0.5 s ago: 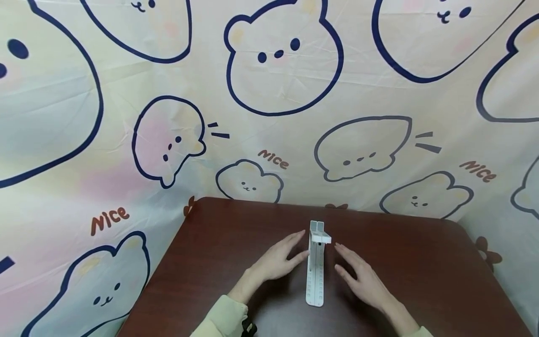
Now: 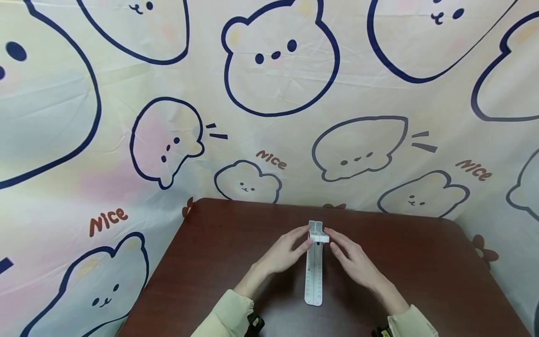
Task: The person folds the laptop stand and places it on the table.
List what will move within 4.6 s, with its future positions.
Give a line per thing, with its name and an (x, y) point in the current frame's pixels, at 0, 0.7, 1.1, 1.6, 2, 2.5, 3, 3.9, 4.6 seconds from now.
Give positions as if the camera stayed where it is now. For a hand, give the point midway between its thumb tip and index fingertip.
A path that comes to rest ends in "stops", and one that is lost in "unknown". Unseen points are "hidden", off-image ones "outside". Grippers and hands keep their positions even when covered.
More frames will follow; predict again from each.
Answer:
left hand: (307, 233) (310, 234) (311, 230) (312, 223) (312, 217) (313, 209) (314, 206) (313, 209) (303, 240)
right hand: (321, 237) (318, 237) (319, 233) (321, 225) (321, 219) (321, 211) (322, 206) (322, 212) (326, 242)

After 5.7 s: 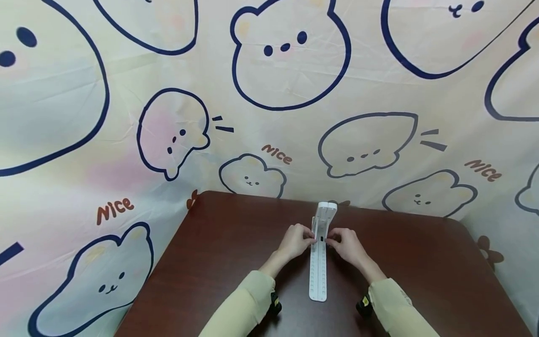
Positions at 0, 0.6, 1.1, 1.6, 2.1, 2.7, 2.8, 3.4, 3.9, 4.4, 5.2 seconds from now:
left hand: (311, 240) (310, 228) (309, 226) (313, 220) (314, 207) (318, 212) (318, 214) (314, 231) (312, 250) (312, 265) (309, 275)
right hand: (320, 240) (320, 230) (321, 229) (329, 231) (335, 212) (327, 214) (326, 215) (323, 234) (321, 252) (320, 266) (317, 277)

